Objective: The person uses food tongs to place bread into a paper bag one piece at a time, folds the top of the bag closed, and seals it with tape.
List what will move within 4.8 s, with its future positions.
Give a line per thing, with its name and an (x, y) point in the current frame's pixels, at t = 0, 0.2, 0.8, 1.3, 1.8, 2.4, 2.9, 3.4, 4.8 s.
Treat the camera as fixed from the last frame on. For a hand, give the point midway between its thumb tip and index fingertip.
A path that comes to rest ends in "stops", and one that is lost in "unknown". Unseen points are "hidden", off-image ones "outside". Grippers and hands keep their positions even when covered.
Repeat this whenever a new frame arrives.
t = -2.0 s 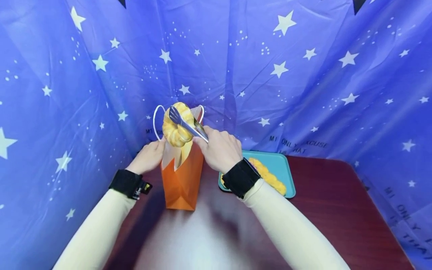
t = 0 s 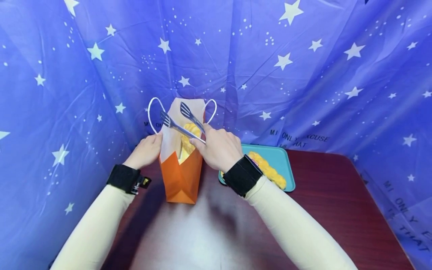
metal food tongs: (190, 128) (190, 129) (213, 143) (247, 150) (265, 156) (276, 164) (280, 168) (282, 173) (279, 178)
right hand: (199, 133) (199, 136) (226, 149) (260, 158) (280, 163) (289, 171) (293, 176) (295, 181) (291, 187)

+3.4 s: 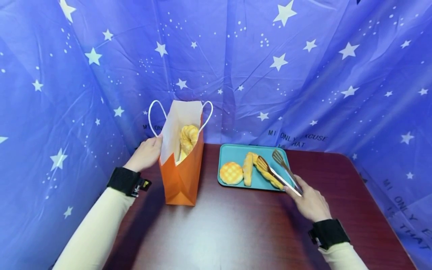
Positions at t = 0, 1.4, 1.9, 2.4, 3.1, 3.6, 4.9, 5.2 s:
metal food tongs: (280, 173) (277, 178) (278, 178) (278, 178) (282, 176) (281, 170) (269, 146) (262, 136)
long braided bread: (267, 173) (268, 170) (268, 168) (270, 167) (273, 163) (270, 158) (256, 135) (249, 125)
right hand: (293, 181) (290, 187) (289, 187) (290, 187) (294, 183) (291, 179) (282, 156) (277, 146)

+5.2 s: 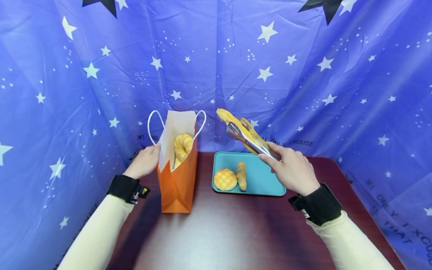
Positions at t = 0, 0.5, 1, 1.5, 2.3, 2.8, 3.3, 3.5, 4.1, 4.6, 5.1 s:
metal food tongs: (252, 140) (242, 129) (214, 123) (192, 126) (187, 132) (191, 131) (191, 135) (190, 136) (191, 142) (197, 143) (223, 151)
long braided bread: (240, 130) (229, 118) (200, 113) (183, 118) (181, 124) (180, 157) stops
right hand: (266, 149) (253, 135) (224, 130) (203, 134) (197, 144) (202, 145) (202, 145) (200, 145) (203, 156) (208, 152) (236, 157)

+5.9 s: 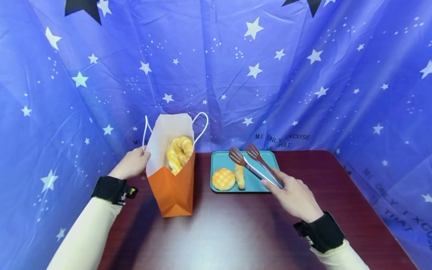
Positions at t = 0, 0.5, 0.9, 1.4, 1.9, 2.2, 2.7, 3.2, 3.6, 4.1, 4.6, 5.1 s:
metal food tongs: (257, 167) (257, 178) (251, 181) (249, 181) (248, 181) (246, 181) (249, 181) (251, 181) (251, 179) (245, 172) (237, 171) (226, 174)
small oblong bread roll: (240, 176) (240, 176) (240, 176) (240, 176) (240, 176) (239, 173) (241, 174) (242, 175) (242, 172) (233, 164) (223, 161) (208, 164)
right hand: (269, 173) (268, 183) (262, 188) (258, 188) (257, 188) (255, 189) (256, 190) (258, 191) (258, 188) (254, 180) (246, 178) (236, 182)

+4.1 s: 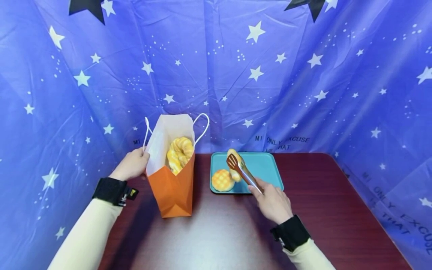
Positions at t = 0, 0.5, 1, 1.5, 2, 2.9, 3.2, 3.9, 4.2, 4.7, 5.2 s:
metal food tongs: (245, 173) (238, 172) (227, 175) (210, 163) (198, 149) (195, 150) (195, 151) (202, 159) (207, 161) (224, 167) (235, 168)
small oblong bread roll: (234, 165) (224, 162) (210, 165) (193, 156) (186, 144) (176, 165) stops
right hand: (254, 181) (247, 179) (237, 183) (221, 172) (211, 158) (207, 157) (207, 160) (213, 165) (219, 169) (235, 173) (247, 174)

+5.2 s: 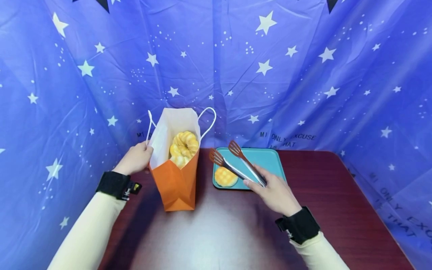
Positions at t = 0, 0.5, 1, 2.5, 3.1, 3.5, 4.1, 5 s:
metal food tongs: (240, 165) (241, 172) (238, 177) (237, 184) (238, 185) (240, 184) (243, 182) (243, 174)
right hand: (252, 172) (253, 177) (251, 182) (248, 189) (247, 189) (249, 188) (252, 185) (253, 180)

